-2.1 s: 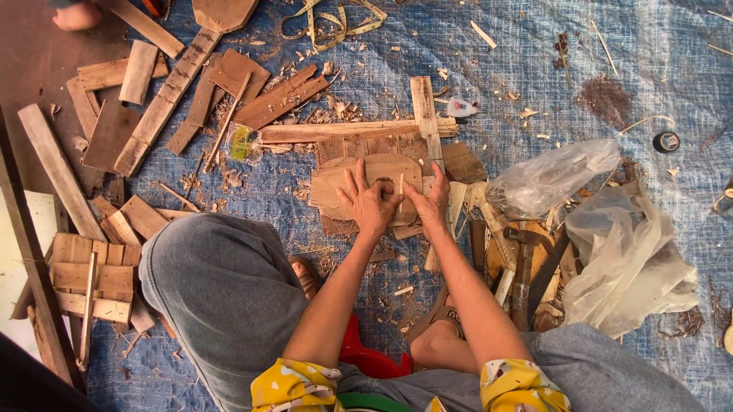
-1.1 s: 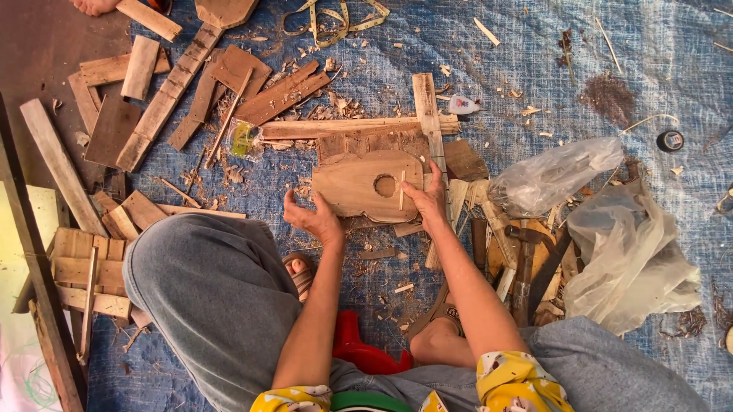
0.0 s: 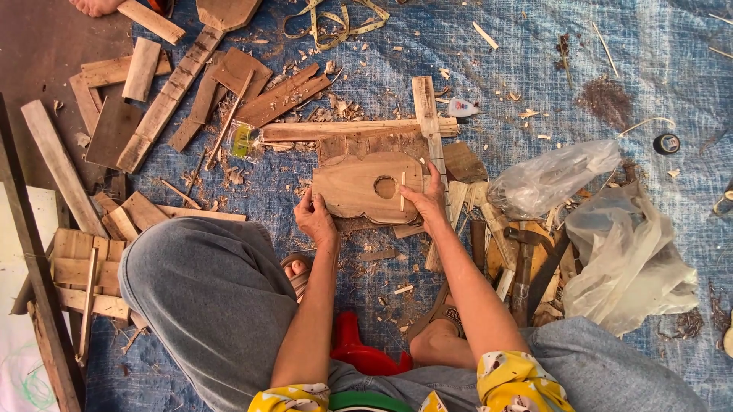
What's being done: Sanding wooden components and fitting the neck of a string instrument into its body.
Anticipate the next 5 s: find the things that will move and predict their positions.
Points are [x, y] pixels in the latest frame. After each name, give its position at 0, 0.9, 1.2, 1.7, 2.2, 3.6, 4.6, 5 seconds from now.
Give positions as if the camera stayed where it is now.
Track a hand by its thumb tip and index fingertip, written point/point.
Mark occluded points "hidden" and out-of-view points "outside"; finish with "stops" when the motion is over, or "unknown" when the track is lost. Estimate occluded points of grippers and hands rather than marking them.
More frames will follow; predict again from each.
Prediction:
left hand: [320, 193]/[311, 185] [316, 196]/[308, 190] [341, 191]/[329, 176] [403, 214]/[390, 199] [404, 215]/[393, 200] [404, 210]/[393, 198] [402, 212]/[397, 189] [404, 212]/[395, 189]

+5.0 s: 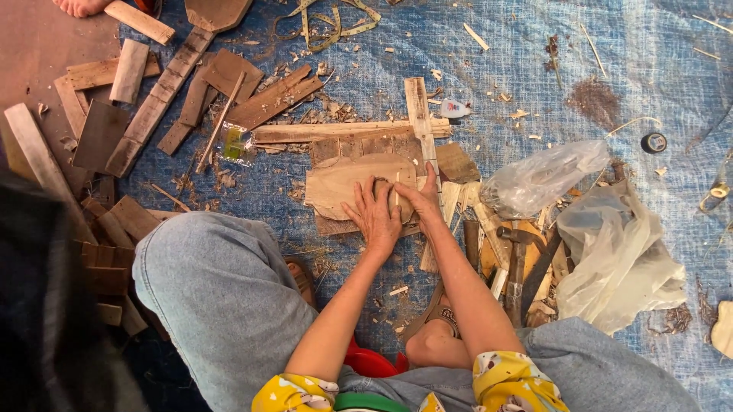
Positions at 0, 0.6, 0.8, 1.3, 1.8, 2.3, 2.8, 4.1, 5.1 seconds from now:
guitar-shaped wooden body with sound hole: [361, 188] [361, 186] [361, 185] [360, 187] [360, 186] [360, 186] [361, 186] [361, 182] [365, 171]
left hand: [399, 210]/[391, 187] [399, 207]/[390, 187] [398, 206]/[390, 186] [395, 208]/[388, 195] [399, 206]/[390, 193] [398, 207]/[391, 198] [400, 207]/[393, 199] [307, 187]/[308, 180] [298, 191]/[299, 185]
right hand: [393, 183]/[427, 162] [394, 185]/[426, 162] [394, 184]/[425, 162] [393, 184]/[426, 162] [392, 185]/[426, 161] [392, 185]/[426, 161] [397, 176]/[427, 160] [412, 189]/[415, 187] [473, 161]/[476, 159]

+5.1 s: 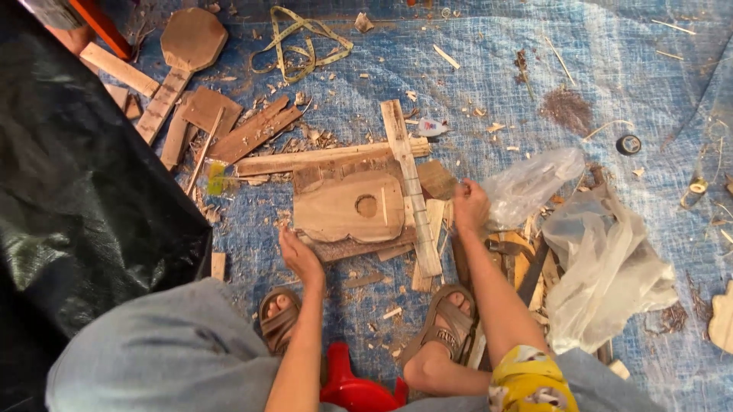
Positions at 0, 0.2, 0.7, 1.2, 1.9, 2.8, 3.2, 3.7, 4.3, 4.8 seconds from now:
small white glue bottle: [432, 128] [432, 128] [438, 126] [521, 118] [524, 108] [512, 109] stops
left hand: [283, 233]/[285, 225] [280, 242]/[280, 235] [276, 244]/[278, 238] [281, 242]/[285, 235] [283, 241]/[286, 230] [284, 233]/[294, 228] [280, 227]/[284, 218] [296, 221]/[292, 214] [293, 230]/[293, 222] [294, 228]/[295, 222]
right hand: [457, 185]/[460, 182] [454, 146]/[459, 142] [436, 131]/[448, 116] [520, 118]/[533, 109] [515, 107]/[530, 97] [519, 109]/[536, 83] [420, 161]/[423, 151] [403, 208]/[407, 196] [389, 214]/[397, 195] [387, 214]/[394, 196]

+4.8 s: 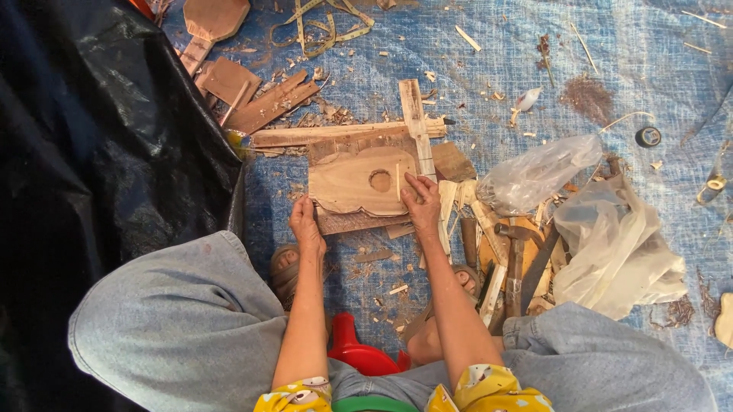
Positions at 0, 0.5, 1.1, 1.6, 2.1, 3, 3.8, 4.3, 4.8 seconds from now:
left hand: [308, 198]/[309, 192] [387, 192]/[384, 185] [391, 193]/[393, 179] [391, 192]/[396, 178] [398, 187]/[400, 175] [396, 187]/[389, 180] [375, 182]/[381, 166] [330, 175]/[329, 163] [302, 183]/[299, 169]
right hand: [399, 190]/[407, 173] [399, 189]/[406, 172] [395, 192]/[400, 176] [394, 191]/[398, 175] [395, 190]/[400, 175] [395, 188]/[398, 174] [487, 201]/[495, 197] [468, 191]/[469, 191] [460, 194]/[469, 197]

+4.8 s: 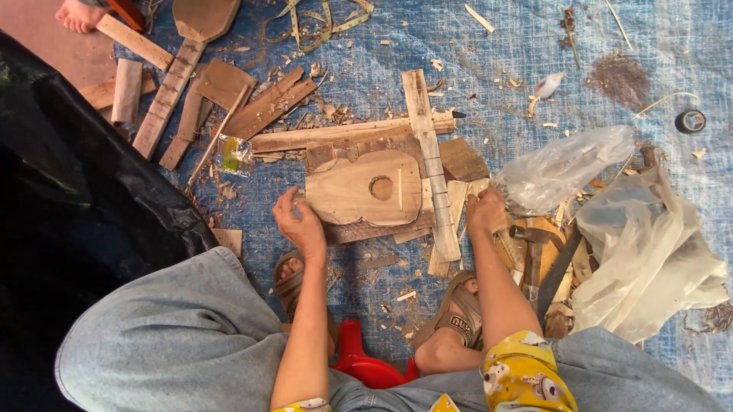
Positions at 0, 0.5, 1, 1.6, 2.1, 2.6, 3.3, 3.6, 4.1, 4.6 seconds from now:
right hand: [473, 195]/[482, 198] [471, 175]/[475, 168] [400, 189]/[408, 189] [397, 196]/[403, 200] [396, 197]/[401, 200] [397, 197]/[401, 200] [395, 197]/[401, 200] [401, 193]/[405, 197] [415, 191]/[420, 182] [432, 186]/[429, 178]

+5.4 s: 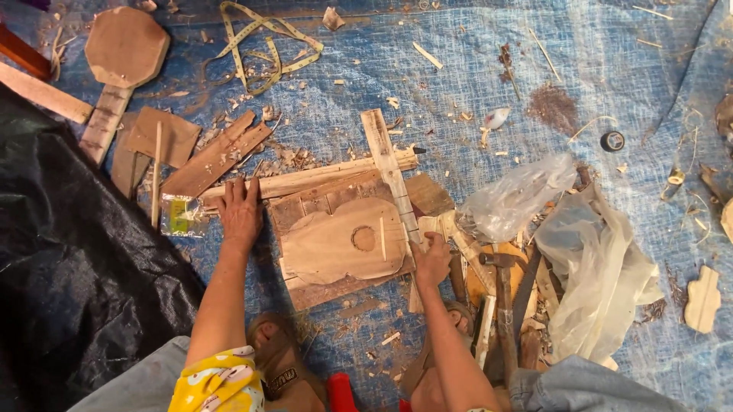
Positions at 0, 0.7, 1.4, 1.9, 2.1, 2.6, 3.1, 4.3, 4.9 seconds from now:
long wooden neck with fret marks: [400, 197] [414, 203] [277, 220] [195, 259] [119, 299] [101, 328] [133, 296] [206, 248] [207, 246]
left hand: [262, 206]/[255, 178] [246, 199]/[243, 186] [368, 256]/[362, 235] [307, 258]/[295, 236] [250, 261]/[241, 251] [212, 272]/[199, 262] [217, 256]/[209, 252] [265, 238]/[258, 235] [265, 238]/[258, 236]
right hand: [411, 244]/[426, 237] [432, 239]/[436, 241] [402, 254]/[402, 263] [394, 248]/[387, 249] [398, 259]/[398, 239] [385, 257]/[386, 233] [383, 257]/[383, 236] stops

